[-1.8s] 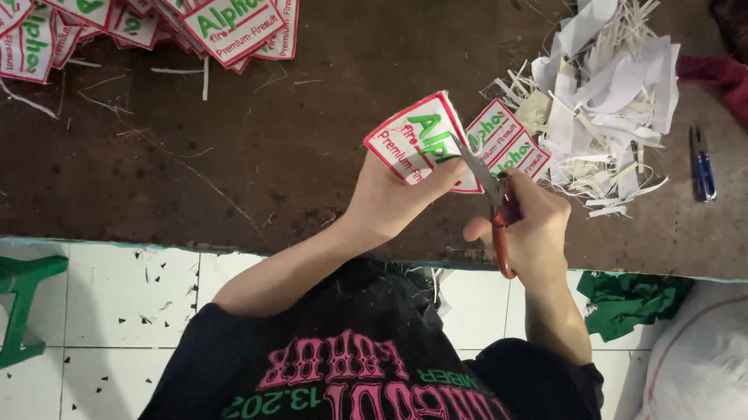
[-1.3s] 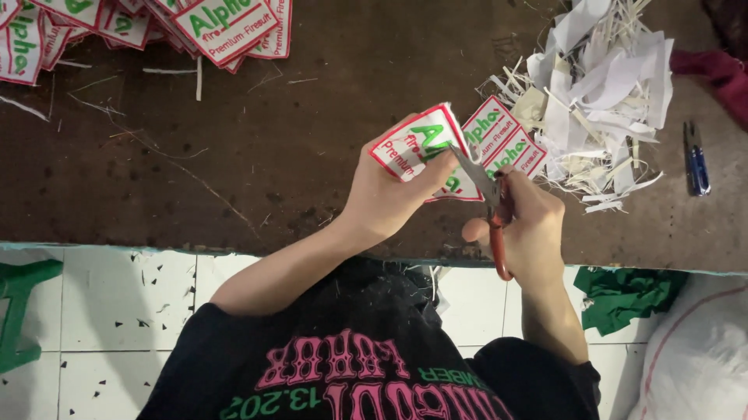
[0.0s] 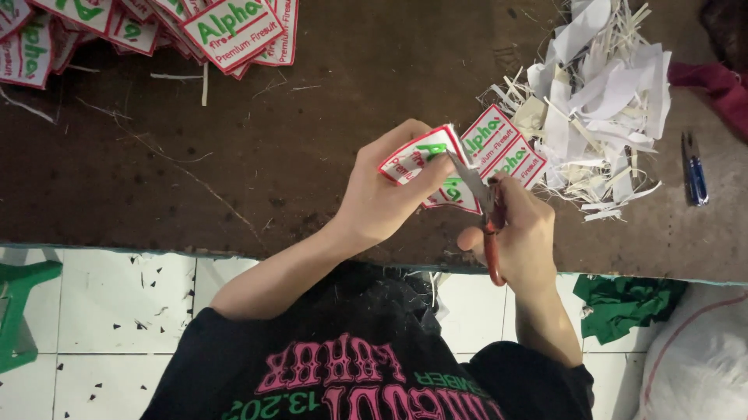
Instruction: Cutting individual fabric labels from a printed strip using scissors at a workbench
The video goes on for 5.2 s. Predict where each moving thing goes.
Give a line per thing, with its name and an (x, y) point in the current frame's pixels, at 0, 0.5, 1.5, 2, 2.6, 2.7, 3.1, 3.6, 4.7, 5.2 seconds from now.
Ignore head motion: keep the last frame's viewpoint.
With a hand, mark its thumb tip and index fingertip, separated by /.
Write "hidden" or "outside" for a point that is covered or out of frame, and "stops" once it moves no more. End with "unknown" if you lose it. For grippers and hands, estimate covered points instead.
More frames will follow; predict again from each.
red-handled scissors: (487, 212) (484, 209) (479, 205) (477, 203) stops
red-bordered Alpha fabric label: (430, 168) (430, 183) (438, 192) (438, 197) (436, 196) (433, 193) (426, 192) (429, 190) (435, 192) (432, 199)
left hand: (443, 163)/(441, 161) (450, 178)/(449, 177) (448, 166)/(448, 160) (449, 166)/(448, 157) (439, 167)/(440, 161) (435, 162)/(436, 157) (441, 158)/(439, 149) (441, 155)/(441, 147) (450, 160)/(447, 157) (448, 160)/(448, 158)
right hand: (453, 249)/(490, 208) (446, 253)/(485, 202) (441, 235)/(484, 200) (441, 240)/(486, 209) (432, 247)/(474, 203) (432, 243)/(477, 209) (434, 243)/(473, 203) (442, 234)/(494, 160) (440, 242)/(469, 173) (435, 242)/(483, 160)

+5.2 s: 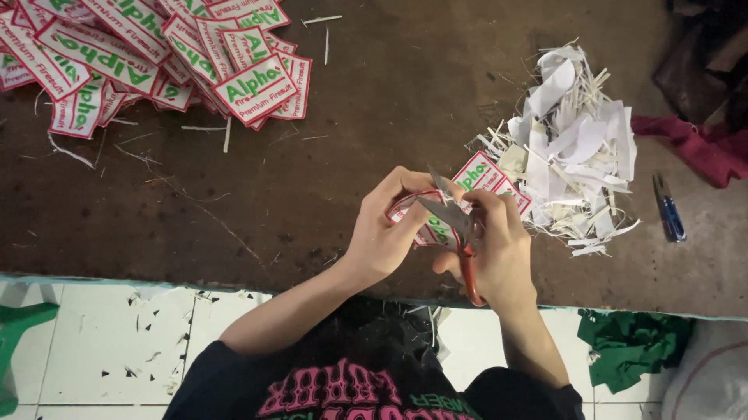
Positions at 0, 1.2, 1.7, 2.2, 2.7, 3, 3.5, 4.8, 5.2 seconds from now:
red-handled scissors: (463, 237) (460, 232) (472, 251) (551, 262) (528, 253) (531, 265) (525, 252) (515, 223) (511, 221)
red-bordered Alpha fabric label: (423, 220) (406, 218) (373, 216) (258, 48) stops
red-bordered Alpha fabric label: (477, 177) (477, 177) (477, 177) (477, 177) (483, 173) (501, 146) (527, 95) (533, 100) (519, 103)
red-bordered Alpha fabric label: (508, 201) (508, 201) (508, 201) (508, 201) (500, 206) (528, 170) (591, 96) (604, 100) (589, 104)
left hand: (439, 197)/(439, 195) (433, 198)/(434, 191) (393, 173)/(405, 167) (402, 126)/(397, 109) (476, 201)/(454, 174) (497, 166)/(497, 161) (532, 120)/(537, 117) (539, 144)/(533, 125) (526, 146)/(523, 127)
right hand: (431, 272)/(471, 198) (432, 273)/(457, 210) (496, 257)/(435, 247) (583, 255)/(528, 252) (545, 246)/(503, 241) (554, 266)/(501, 249) (554, 280)/(483, 236) (525, 250)/(475, 207) (526, 254)/(473, 207)

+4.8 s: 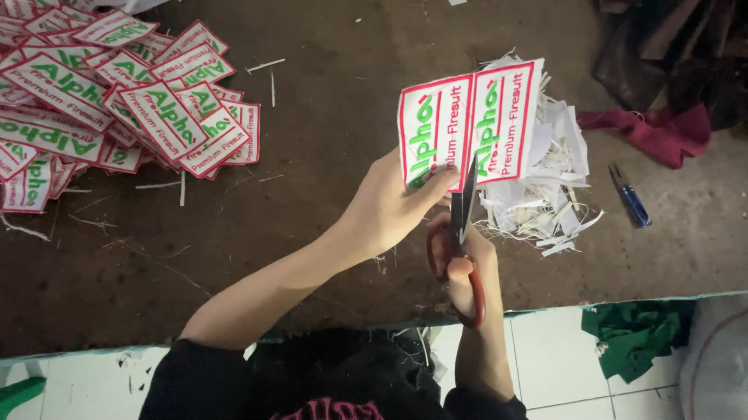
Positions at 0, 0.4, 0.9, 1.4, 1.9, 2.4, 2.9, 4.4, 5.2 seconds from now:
red-bordered Alpha fabric label: (436, 133) (430, 134) (439, 145) (429, 165) (434, 180) (443, 191) (429, 202) (430, 219) (421, 183)
red-bordered Alpha fabric label: (505, 123) (497, 126) (508, 139) (502, 149) (506, 172) (512, 190) (498, 195) (496, 209) (499, 207)
left hand: (456, 169)/(454, 149) (450, 171)/(449, 151) (456, 181)/(457, 169) (456, 173)/(460, 170) (461, 182)/(456, 184) (465, 192)/(462, 194) (456, 181)/(449, 179) (454, 200)/(447, 197) (435, 156)/(437, 148)
right hand: (463, 272)/(425, 230) (465, 275)/(423, 231) (467, 274)/(425, 252) (451, 276)/(429, 240) (462, 276)/(433, 264) (469, 278)/(436, 264) (451, 279)/(434, 266) (453, 264)/(433, 250) (468, 249)/(420, 259)

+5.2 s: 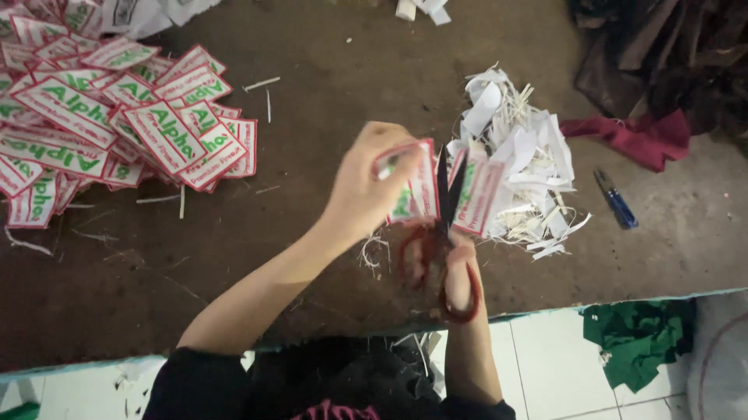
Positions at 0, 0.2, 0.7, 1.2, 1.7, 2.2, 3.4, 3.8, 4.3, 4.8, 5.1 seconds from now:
red-bordered Alpha fabric label: (409, 183) (407, 152) (427, 182) (446, 159) (433, 148) (392, 123) (423, 152) (427, 154) (421, 153) (429, 161) (426, 163)
red-bordered Alpha fabric label: (476, 196) (434, 213) (434, 213) (434, 213) (434, 213) (434, 213) (434, 213) (434, 213) (434, 213) hidden hidden
left hand: (421, 156)/(423, 150) (392, 130)/(410, 118) (430, 160)/(447, 138) (421, 164)/(410, 161) (440, 174)/(426, 154) (402, 135)/(414, 131) (438, 186)/(430, 195) (440, 189)/(434, 199) (442, 189)/(437, 197) (447, 190)/(440, 198) (443, 196)/(439, 199)
right hand: (455, 243)/(411, 257) (463, 237)/(394, 221) (422, 249)/(404, 240) (428, 263)/(410, 227) (431, 263)/(422, 249) (442, 261)/(427, 235) (449, 268)/(418, 266) stops

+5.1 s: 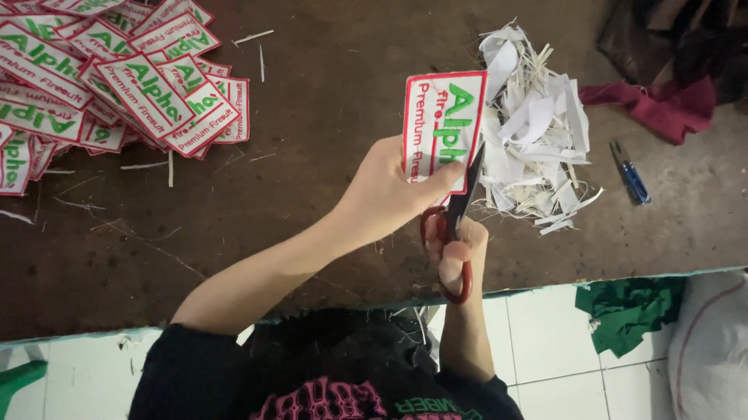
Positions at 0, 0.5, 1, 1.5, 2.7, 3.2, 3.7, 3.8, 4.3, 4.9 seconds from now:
red-bordered Alpha fabric label: (443, 132) (445, 141) (447, 138) (449, 146) (449, 148) (450, 153) (443, 158) (443, 158) (446, 166) (453, 172)
left hand: (461, 170)/(455, 173) (461, 171)/(456, 167) (463, 168)/(460, 165) (461, 174)/(451, 175) (465, 175)/(457, 171) (467, 180)/(458, 178) (470, 175)/(460, 171) (465, 172)/(457, 169) (465, 180)/(461, 172) (466, 184)/(466, 173)
right hand: (463, 248)/(428, 245) (464, 256)/(420, 240) (453, 254)/(423, 235) (452, 251)/(425, 244) (470, 266)/(423, 241) (471, 265)/(428, 245) (460, 262)/(426, 243) (465, 264)/(422, 240) (448, 237)/(428, 251) (466, 260)/(432, 253)

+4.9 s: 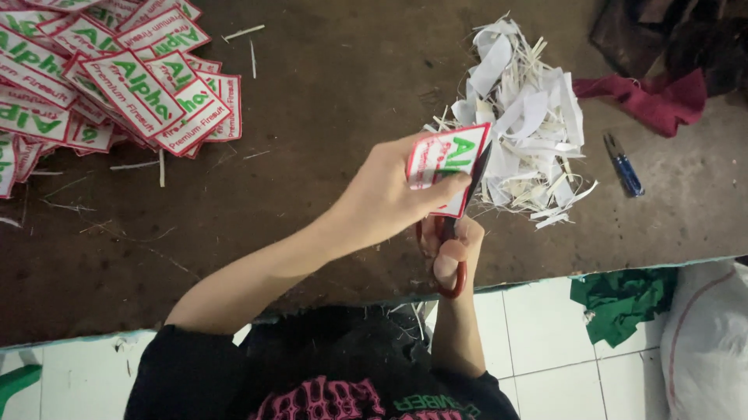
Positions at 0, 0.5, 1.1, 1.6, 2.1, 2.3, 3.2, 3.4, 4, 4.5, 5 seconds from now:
red-handled scissors: (450, 224) (445, 227) (449, 228) (449, 224) (451, 221) (457, 216) (449, 219) (449, 218) (450, 215) (490, 241) (503, 236)
red-bordered Alpha fabric label: (448, 167) (430, 170) (436, 182) (436, 185) (434, 184) (440, 194) (432, 196) (432, 196) (431, 206) (299, 168) (188, 113)
left hand: (461, 179)/(460, 167) (450, 163)/(448, 157) (455, 172)/(456, 167) (455, 176)/(457, 167) (455, 175)/(457, 167) (462, 187)/(466, 176) (458, 171)/(454, 171) (461, 171)/(454, 173) (460, 184)/(450, 186) (318, 143)/(315, 140) (442, 187)/(409, 153)
right hand: (462, 255)/(427, 248) (463, 264)/(417, 241) (463, 266)/(422, 247) (444, 224)/(427, 246) (459, 265)/(429, 254) (461, 260)/(427, 246) (463, 249)/(419, 232) (466, 245)/(420, 233) (455, 233)/(422, 245) (528, 261)/(455, 269) (531, 242)/(466, 250)

